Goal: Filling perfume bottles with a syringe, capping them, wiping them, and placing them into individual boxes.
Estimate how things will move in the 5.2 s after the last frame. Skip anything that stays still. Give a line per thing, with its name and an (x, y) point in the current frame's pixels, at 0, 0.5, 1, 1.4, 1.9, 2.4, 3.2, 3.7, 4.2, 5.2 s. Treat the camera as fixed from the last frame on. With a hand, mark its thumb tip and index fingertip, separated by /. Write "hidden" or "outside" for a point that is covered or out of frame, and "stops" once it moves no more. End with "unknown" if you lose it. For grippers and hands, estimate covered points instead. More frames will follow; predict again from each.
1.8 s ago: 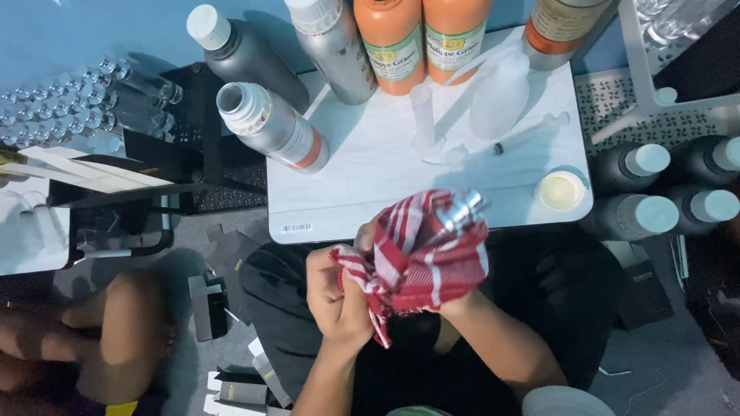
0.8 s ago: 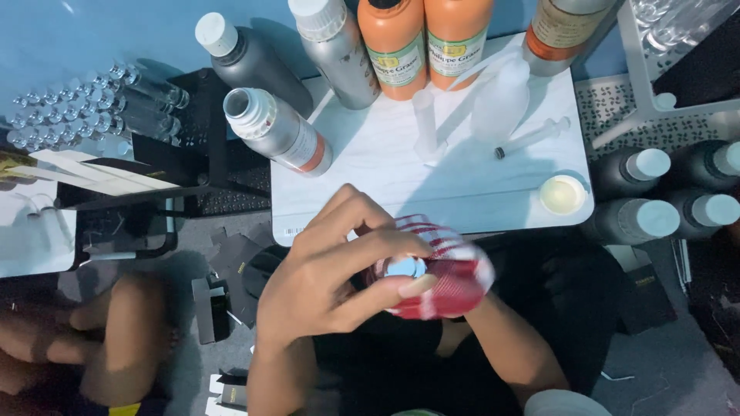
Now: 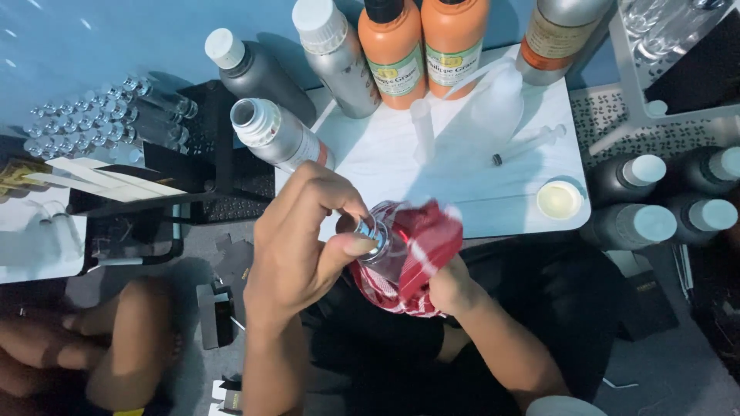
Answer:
red and white checked cloth: (416, 257) (413, 251) (407, 270) (434, 264) (421, 293) (425, 303) (443, 312) stops
clear glass perfume bottle: (384, 246) (378, 242) (373, 245) (411, 262) (352, 292) (362, 269) (376, 211) (380, 200) (440, 199) (480, 173)
silver perfume cap: (368, 235) (363, 224) (346, 222) (330, 237) (302, 260) (349, 234) (361, 203) (364, 187) (368, 191) (372, 194)
left hand: (378, 234)/(360, 213) (358, 193)/(352, 193) (313, 182)/(331, 187) (396, 226)/(390, 233) (241, 235)/(304, 214) (337, 200)/(340, 208) (390, 192)/(368, 187) (386, 180)/(379, 148) (54, 69)/(80, 59) (380, 181)/(378, 173)
right hand: (422, 238)/(416, 208) (373, 280)/(370, 226) (383, 290)/(378, 243) (391, 293)/(403, 261) (413, 308)/(411, 300) (416, 338)/(425, 308) (366, 239)/(385, 230) (366, 230)/(373, 203) (417, 215)/(422, 196) (480, 185)/(457, 129)

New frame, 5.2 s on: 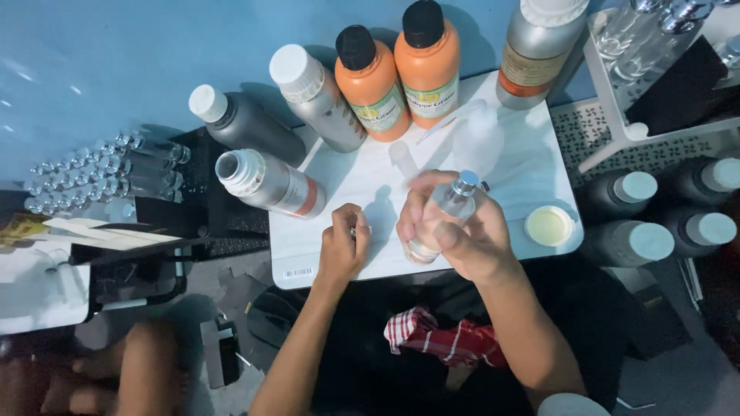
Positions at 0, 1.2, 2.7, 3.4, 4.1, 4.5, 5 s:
clear glass perfume bottle: (443, 218) (481, 219) (460, 234) (484, 244) (439, 245) (461, 242) (442, 243)
right hand: (443, 232)/(419, 174) (544, 178)/(486, 217) (534, 200)/(469, 229) (590, 231)/(489, 249) (503, 211)/(442, 241) (565, 227)/(468, 238) (509, 208)/(446, 242)

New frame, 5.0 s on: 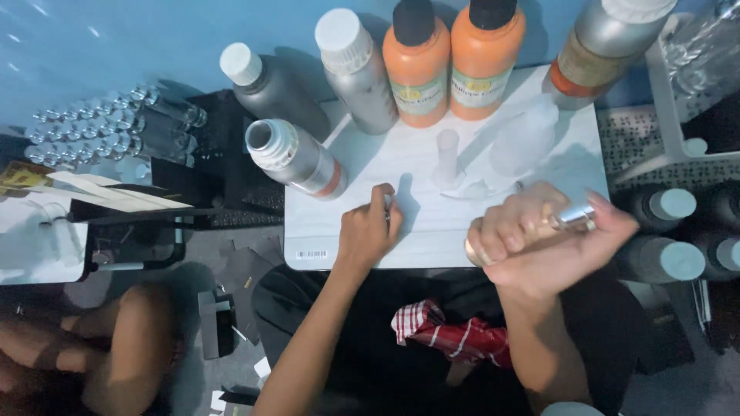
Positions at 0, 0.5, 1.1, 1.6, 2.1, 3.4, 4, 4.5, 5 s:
clear glass perfume bottle: (524, 233) (484, 199) (449, 207) (456, 198) (459, 201) (415, 216) (427, 214) (442, 201) (447, 164)
silver perfume cap: (387, 206) (382, 206) (405, 166) (456, 180) (463, 189) (415, 209) (427, 206) (446, 182) (451, 149)
left hand: (391, 203)/(387, 189) (407, 208)/(382, 201) (486, 249)/(480, 192) (538, 238)/(551, 202) (542, 221)/(553, 195) (399, 193)/(428, 185) (405, 184)/(430, 176) (394, 224)/(396, 193) (308, 291)/(315, 264)
right hand: (609, 202)/(534, 233) (582, 178)/(490, 203) (533, 192)/(454, 221) (561, 190)/(477, 180) (569, 171)/(485, 217) (441, 193)/(409, 182) (453, 184)/(417, 169) (436, 185)/(408, 171) (381, 246)/(401, 200)

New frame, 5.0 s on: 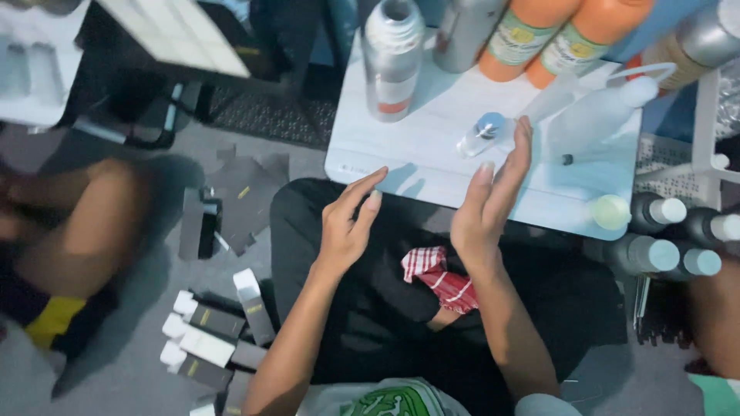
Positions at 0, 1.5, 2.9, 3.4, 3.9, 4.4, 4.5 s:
white perfume box: (201, 342) (201, 342) (205, 319) (206, 294) (349, 207) (417, 144) (428, 138)
left hand: (374, 193)/(384, 171) (174, 356)/(167, 356) (214, 355)/(188, 350) (239, 310)/(185, 318) (393, 244)/(340, 212) (465, 178)/(422, 140) (474, 173)/(437, 136)
right hand: (485, 161)/(517, 122) (198, 300)/(201, 295) (214, 331)/(210, 320) (229, 329)/(233, 278) (380, 257)/(389, 206) (537, 162)/(581, 146) (529, 161)/(571, 133)

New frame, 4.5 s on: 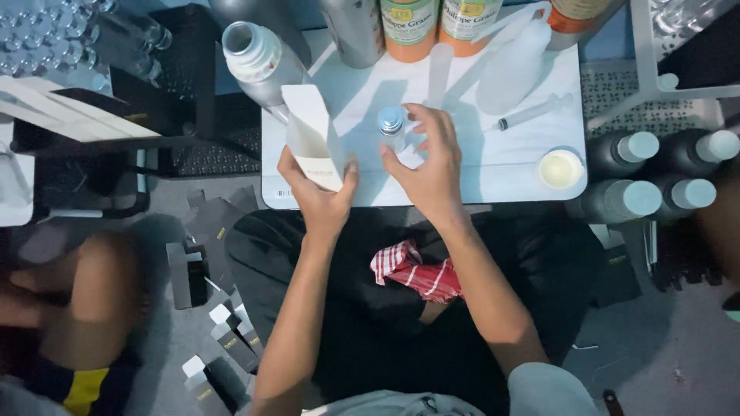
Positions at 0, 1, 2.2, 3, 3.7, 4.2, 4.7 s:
clear glass perfume bottle: (394, 134) (391, 162) (418, 192) (426, 205) (424, 184) (419, 184) (414, 190)
silver perfume cap: (391, 119) (393, 144) (418, 177) (426, 192) (417, 170) (417, 167) (411, 176)
white perfume box: (312, 142) (333, 137) (386, 169) (384, 186) (389, 144) (390, 157) (377, 168)
left hand: (352, 166)/(295, 145) (304, 160)/(314, 131) (372, 118)/(355, 83) (361, 94)/(366, 102) (400, 145)/(375, 116) (377, 134)/(383, 149) (331, 138)/(348, 133)
right hand: (384, 144)/(406, 107) (369, 174)/(375, 144) (385, 215)/(397, 180) (411, 235)/(409, 197) (396, 202)/(417, 160) (384, 209)/(405, 158) (383, 215)/(397, 158)

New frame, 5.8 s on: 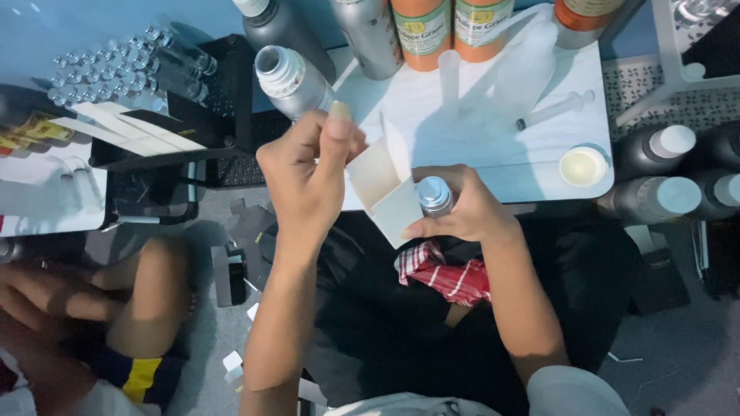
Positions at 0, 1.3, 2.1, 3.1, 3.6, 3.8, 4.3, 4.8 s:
clear glass perfume bottle: (436, 205) (446, 201) (437, 185) (437, 191) (431, 199) (430, 202) (427, 214) (429, 223)
silver perfume cap: (432, 192) (445, 188) (451, 157) (450, 167) (439, 181) (436, 185) (427, 200) (430, 213)
white perfume box: (386, 188) (401, 190) (390, 151) (396, 183) (388, 195) (392, 193) (384, 203) (385, 215)
left hand: (342, 110)/(361, 140) (272, 125)/(357, 79) (402, 216)/(382, 198) (372, 219)/(366, 188) (374, 224)/(361, 183) (364, 226)/(366, 186) (339, 168)/(333, 139) (349, 175)/(367, 146)
right hand: (407, 235)/(402, 192) (443, 233)/(406, 180) (405, 187)/(415, 134) (407, 203)/(406, 165) (388, 222)/(409, 179) (381, 222)/(410, 184) (380, 239)/(401, 192) (387, 255)/(400, 203)

